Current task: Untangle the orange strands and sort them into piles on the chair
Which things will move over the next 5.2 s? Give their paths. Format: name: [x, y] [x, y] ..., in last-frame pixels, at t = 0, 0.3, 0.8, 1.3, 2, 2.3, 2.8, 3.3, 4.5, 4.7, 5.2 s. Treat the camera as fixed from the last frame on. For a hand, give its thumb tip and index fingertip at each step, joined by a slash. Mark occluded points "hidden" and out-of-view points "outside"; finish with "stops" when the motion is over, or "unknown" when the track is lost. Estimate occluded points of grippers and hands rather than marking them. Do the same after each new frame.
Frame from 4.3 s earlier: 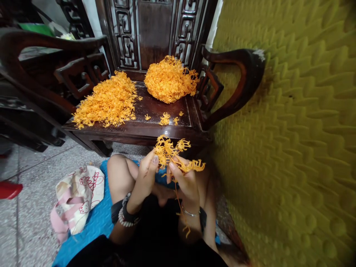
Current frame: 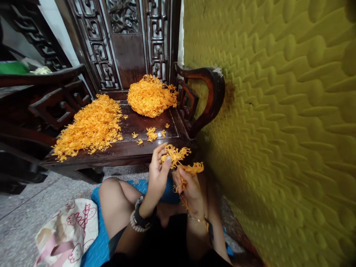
orange branching plastic strand: [180, 163] [175, 167] [154, 180] [166, 179] [168, 170] [178, 166] [193, 170] [193, 196] [202, 180] [184, 180] [176, 177]
left hand: [164, 156]/[165, 143] [149, 150]/[167, 142] [140, 143]/[138, 164] [168, 129]/[160, 154] [170, 135]/[157, 151] [186, 123]/[170, 140] [199, 123]/[184, 135] unknown
right hand: [179, 167]/[180, 184] [171, 170]/[176, 188] [152, 183]/[160, 210] [167, 184]/[171, 215] [162, 175]/[165, 201] [174, 172]/[179, 198] [190, 175]/[194, 206] [199, 194]/[204, 234] [200, 183]/[202, 210] [184, 184]/[192, 208] [176, 178]/[183, 207]

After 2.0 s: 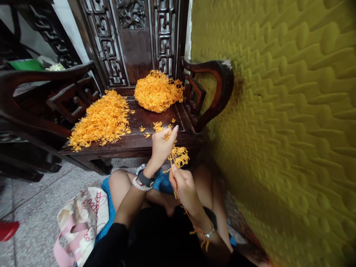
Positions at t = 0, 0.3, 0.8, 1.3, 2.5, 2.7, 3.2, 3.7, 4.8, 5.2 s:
orange branching plastic strand: [177, 159] [187, 156] [201, 160] [201, 182] [210, 168] [192, 169] [184, 166] [187, 159] [185, 150] [175, 162]
left hand: [179, 127]/[166, 142] [195, 116]/[179, 132] [207, 116]/[193, 127] unknown
right hand: [171, 164]/[175, 188] [184, 160]/[188, 185] [198, 164]/[202, 192] [208, 180]/[212, 215] [209, 170]/[210, 196] [193, 171]/[200, 194] [185, 167]/[191, 193] [185, 161]/[179, 167] [184, 152]/[177, 152] [175, 158]/[174, 165]

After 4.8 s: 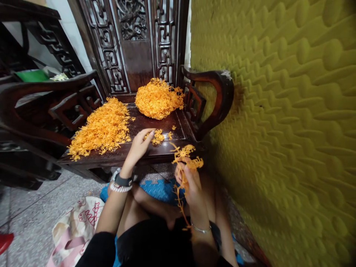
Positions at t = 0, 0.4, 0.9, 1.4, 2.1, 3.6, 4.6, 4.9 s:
orange branching plastic strand: [185, 162] [175, 176] [166, 185] [151, 206] [181, 195] [175, 184] [195, 185] [193, 178]
left hand: [155, 133]/[157, 132] [170, 184]/[176, 157] [163, 183]/[166, 180] [131, 167]/[128, 189] [120, 126]/[129, 142] [176, 152]/[166, 169] [175, 131]/[174, 132] [169, 134]/[175, 136]
right hand: [184, 163]/[176, 163] [174, 171]/[174, 178] [154, 194]/[156, 188] [144, 212]/[149, 224] [177, 191]/[175, 202] [172, 178]/[164, 178] [196, 172]/[189, 176] [205, 170]/[196, 171]

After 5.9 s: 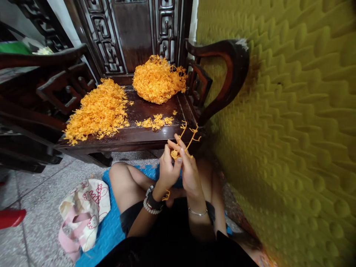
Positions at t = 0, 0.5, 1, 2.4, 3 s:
orange branching plastic strand: [179, 152] [181, 163] [192, 178] hidden [220, 181]
left hand: [177, 153]/[178, 149] [171, 166]/[173, 178] [155, 164]/[158, 176] [55, 155]/[82, 174] [176, 116]/[172, 114]
right hand: [181, 148]/[168, 142] [195, 152]/[177, 152] [221, 156]/[203, 168] unknown

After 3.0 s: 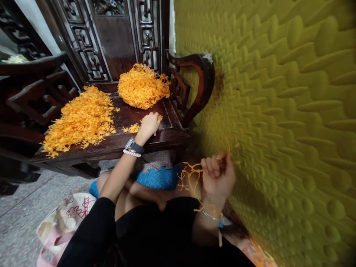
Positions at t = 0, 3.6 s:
left hand: [161, 119]/[158, 118] [110, 213]/[115, 202]
right hand: [230, 151]/[219, 161] [127, 138]/[126, 116]

